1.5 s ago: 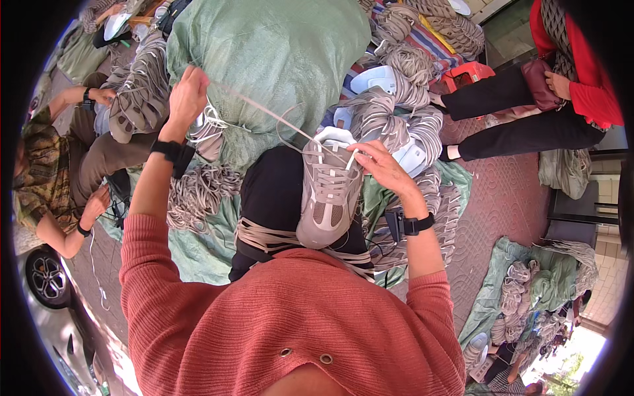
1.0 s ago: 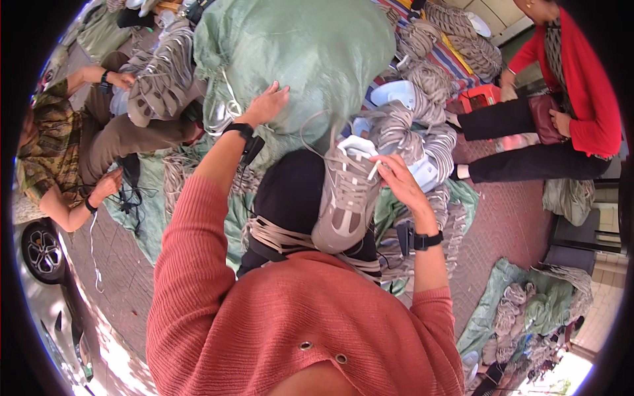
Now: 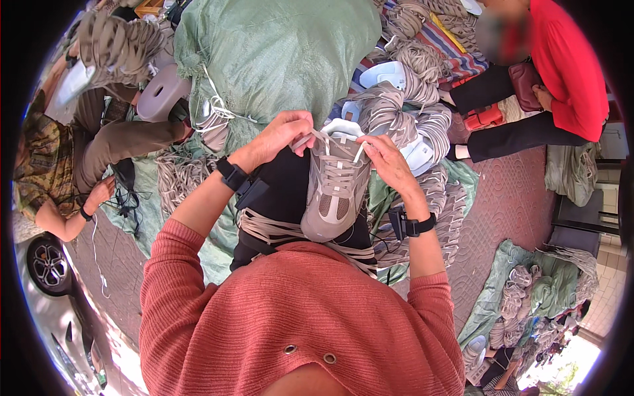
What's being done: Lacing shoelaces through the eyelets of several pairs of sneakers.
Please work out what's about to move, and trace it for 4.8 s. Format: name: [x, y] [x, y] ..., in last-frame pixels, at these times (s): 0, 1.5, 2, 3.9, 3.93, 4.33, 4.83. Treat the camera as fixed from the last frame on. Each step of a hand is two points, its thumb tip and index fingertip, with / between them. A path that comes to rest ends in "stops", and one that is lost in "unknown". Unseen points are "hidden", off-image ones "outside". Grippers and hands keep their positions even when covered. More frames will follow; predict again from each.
left hand: [307, 129]/[309, 134] [179, 129]/[184, 141] [295, 134]/[298, 126] [308, 148]/[317, 137] [312, 145]/[321, 135] [344, 150]/[344, 147] [347, 153]/[351, 148]
right hand: [368, 147]/[361, 140] [449, 168]/[443, 163] [364, 128]/[358, 126] [403, 143]/[396, 147] [397, 145]/[390, 148] [366, 158]/[368, 158] [362, 154]/[361, 153]

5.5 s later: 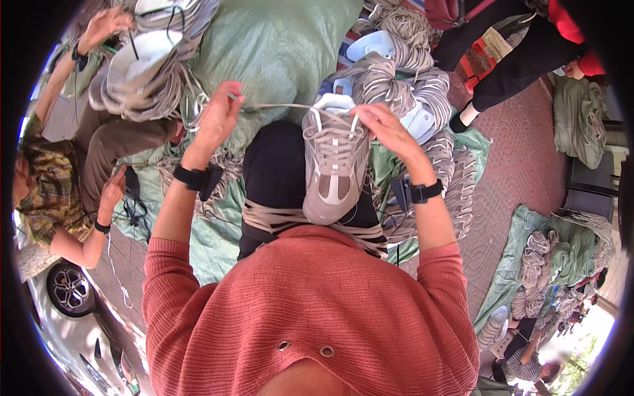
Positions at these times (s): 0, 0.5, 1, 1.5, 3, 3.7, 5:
laced grey sneaker upper: [334, 162] [348, 157] [430, 140] [386, 167] [322, 169] [322, 169] [347, 159]
grey Reebok sneaker upper with white stripe: hidden hidden [361, 168] [334, 140] [272, 147] [341, 134] [292, 89]
flat grey shoelace: [322, 119] [355, 136] [372, 146] [395, 160] [318, 163] [318, 163] [351, 147]
left hand: [242, 99]/[240, 96] [311, 196]/[315, 187] [348, 151]/[328, 130] [328, 110]/[314, 102] [264, 155]/[281, 148] [334, 125]/[326, 107] [247, 79]/[272, 78]
right hand: [359, 115]/[354, 111] [369, 101]/[363, 94] [435, 130]/[426, 124] [431, 123]/[427, 110] [324, 60]/[312, 47] [408, 126]/[395, 122] [381, 103]/[374, 83]

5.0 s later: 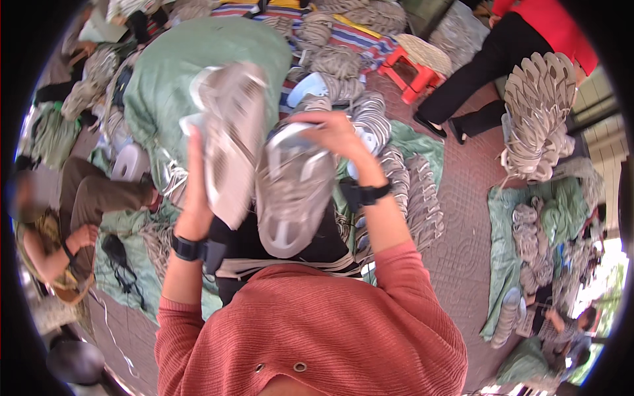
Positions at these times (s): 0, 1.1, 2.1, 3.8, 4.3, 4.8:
grey Reebok sneaker upper with white stripe: [228, 139] [266, 191] [263, 185] [282, 187] [276, 181] [290, 186]
tied bundle of sneaker uppers: [345, 109] [337, 121] [439, 185] [377, 313] stops
left hand: [190, 137]/[213, 134] [256, 180]/[231, 168] [253, 171]/[232, 161] [276, 174]/[257, 156] [269, 165]/[255, 152] [285, 179]/[256, 160]
right hand: [308, 132]/[298, 117] [315, 132]/[340, 139] [531, 130]/[522, 119] [386, 349]/[385, 356] [564, 273]/[557, 260] [535, 132]/[511, 92]

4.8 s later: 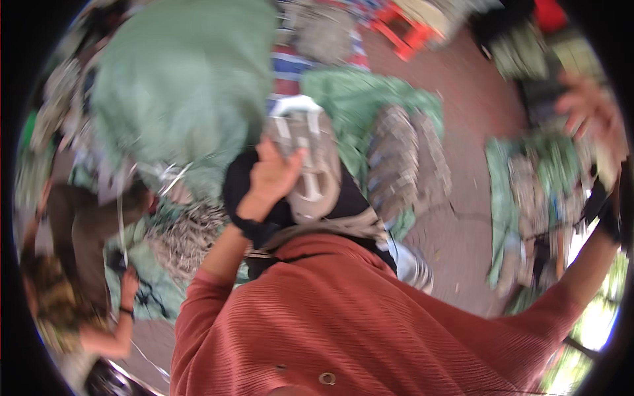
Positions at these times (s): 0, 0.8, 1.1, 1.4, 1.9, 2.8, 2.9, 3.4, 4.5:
laced grey sneaker upper: hidden [335, 197] [362, 190] hidden hidden hidden hidden hidden hidden
grey Reebok sneaker upper with white stripe: [305, 158] [364, 155] [415, 151] [387, 163] [362, 170] [318, 167] [314, 166] [295, 174] [330, 166]
flat grey shoelace: hidden [328, 172] [368, 174] hidden hidden hidden hidden hidden hidden
flat grey shoelace: hidden hidden hidden hidden hidden hidden hidden [335, 233] [331, 153]
left hand: [301, 152]/[263, 136] [302, 151]/[312, 151] [342, 154]/[345, 154] [357, 141]/[353, 143] [331, 152]/[324, 144] [334, 185]/[305, 145] [327, 185]/[305, 155] [305, 234]/[304, 233] [242, 169]/[243, 177]
right hand: [556, 123]/[531, 77] [360, 95]/[347, 93] [418, 92]/[407, 84] [398, 98]/[391, 93] [365, 114]/[362, 111] [317, 100]/[310, 105] [316, 102]/[311, 106] [307, 108]/[303, 110] [412, 147]/[404, 154]

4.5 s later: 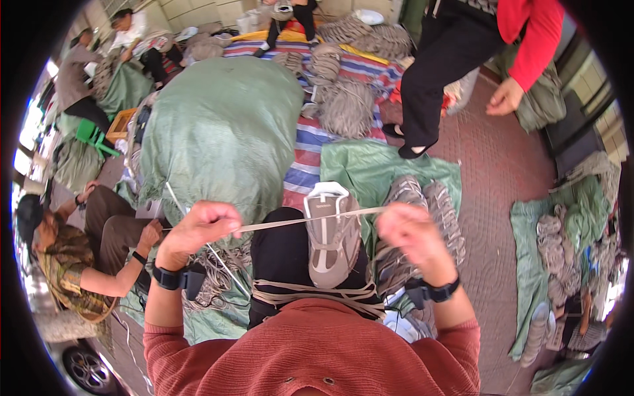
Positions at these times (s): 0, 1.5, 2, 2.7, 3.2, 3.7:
flat grey shoelace: [309, 219] [347, 233] [330, 245] stops
left hand: [236, 221]/[238, 228] [310, 234]/[310, 231] [322, 229]/[322, 229] [323, 236]/[315, 234] stops
right hand: [394, 217]/[386, 225] [379, 221]/[376, 206] [339, 231]/[339, 227] [345, 238]/[344, 238] stops

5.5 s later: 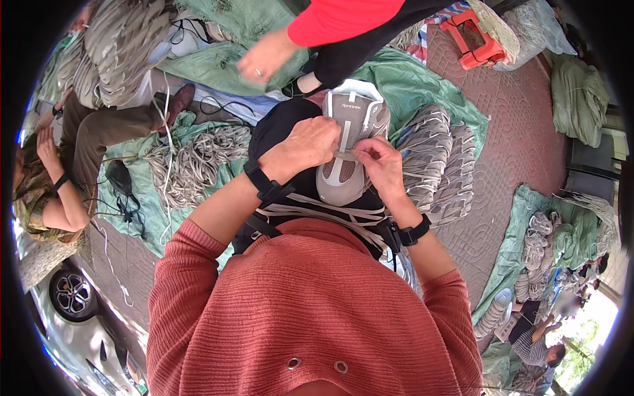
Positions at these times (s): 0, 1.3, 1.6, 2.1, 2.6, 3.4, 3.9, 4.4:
flat grey shoelace: [346, 155] [345, 156] [346, 157] [346, 156] [352, 154] [325, 153] [349, 174] [364, 137]
left hand: [330, 143]/[330, 140] [333, 145]/[331, 142] [332, 147]/[330, 144] [334, 147]/[334, 145] [339, 149]/[339, 147] [93, 186]/[88, 185] [91, 194]/[92, 195] [73, 178]/[72, 179]
right hand: [356, 153]/[358, 150] [356, 156]/[358, 153] [359, 155]/[360, 151] [354, 155]/[357, 153] [362, 151]/[361, 151] [426, 178]/[427, 169] [588, 216]/[592, 201] unknown

